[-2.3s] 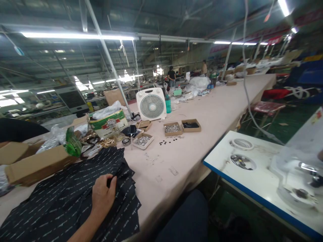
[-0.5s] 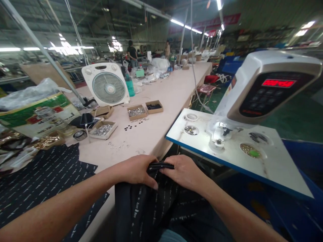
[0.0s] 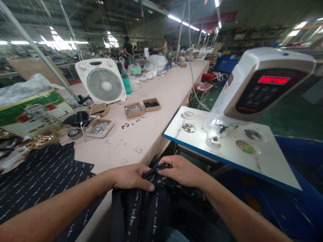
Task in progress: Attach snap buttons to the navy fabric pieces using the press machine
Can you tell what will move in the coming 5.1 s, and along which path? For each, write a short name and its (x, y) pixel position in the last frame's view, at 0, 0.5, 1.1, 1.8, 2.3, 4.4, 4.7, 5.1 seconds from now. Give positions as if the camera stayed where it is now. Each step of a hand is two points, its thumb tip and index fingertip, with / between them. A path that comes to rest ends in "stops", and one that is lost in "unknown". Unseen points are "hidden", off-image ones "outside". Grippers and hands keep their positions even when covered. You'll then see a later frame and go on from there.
navy printed fabric piece: (154, 205) (136, 199) (157, 203) (151, 198) (145, 184) (149, 163) (152, 188) (162, 206)
small metal snap button: hidden hidden hidden hidden hidden (129, 137) (152, 169) (163, 196)
left hand: (155, 190)/(156, 190) (133, 175)/(136, 178) (151, 194)/(156, 189) (154, 192)/(156, 189) (150, 182)/(154, 183) (154, 184)/(154, 187) (148, 194)/(154, 191) (154, 207)/(162, 201)
right hand: (160, 172)/(158, 172) (144, 187)/(145, 181) (163, 177)/(157, 179) (160, 174)/(152, 173) (155, 167)/(149, 166) (128, 134)/(129, 135) (153, 171)/(154, 169) (166, 198)/(166, 195)

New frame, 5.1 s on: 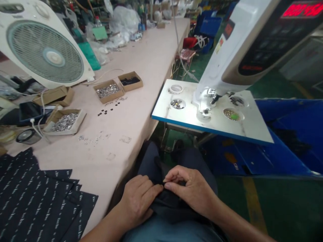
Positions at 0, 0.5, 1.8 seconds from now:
navy printed fabric piece: (168, 205) (172, 210) (168, 188)
small metal snap button: (164, 184) (170, 189) hidden
left hand: (156, 198)/(163, 189) (160, 203)/(167, 198) (171, 195)/(164, 195)
right hand: (167, 185)/(167, 183) (175, 191)/(170, 183) (175, 190)/(165, 182)

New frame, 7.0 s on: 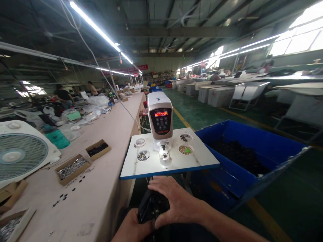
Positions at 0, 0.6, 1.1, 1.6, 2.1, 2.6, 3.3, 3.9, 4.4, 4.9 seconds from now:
navy printed fabric piece: (154, 212) (169, 206) (168, 169) (169, 168) (168, 168) stops
right hand: (159, 221)/(150, 186) (169, 189)/(172, 191) (167, 156)/(167, 158) (167, 153)/(168, 155) (166, 152)/(166, 154) (166, 152)/(167, 154) (166, 152)/(167, 155) (166, 152)/(166, 154) (166, 152)/(166, 154) (166, 151)/(165, 151)

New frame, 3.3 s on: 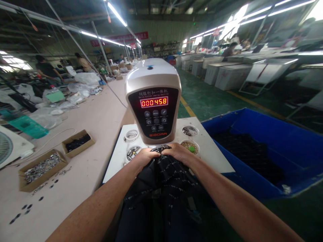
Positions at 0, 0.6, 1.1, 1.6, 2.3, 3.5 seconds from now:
navy printed fabric piece: (164, 176) (164, 176) (164, 176) (162, 176) (162, 177) (162, 191)
left hand: (160, 155)/(160, 155) (160, 156)/(160, 155) (160, 156)/(159, 156) (160, 156)/(158, 155) (156, 156)/(156, 153) (156, 166)/(155, 167)
right hand: (163, 153)/(164, 156) (163, 153)/(163, 155) (163, 152)/(162, 153) (163, 150)/(162, 149) (164, 150)/(164, 150) (161, 154)/(161, 152)

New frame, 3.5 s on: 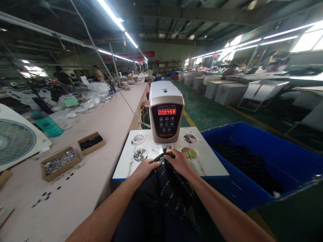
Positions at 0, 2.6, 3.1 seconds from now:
left hand: (161, 164)/(160, 166) outside unknown

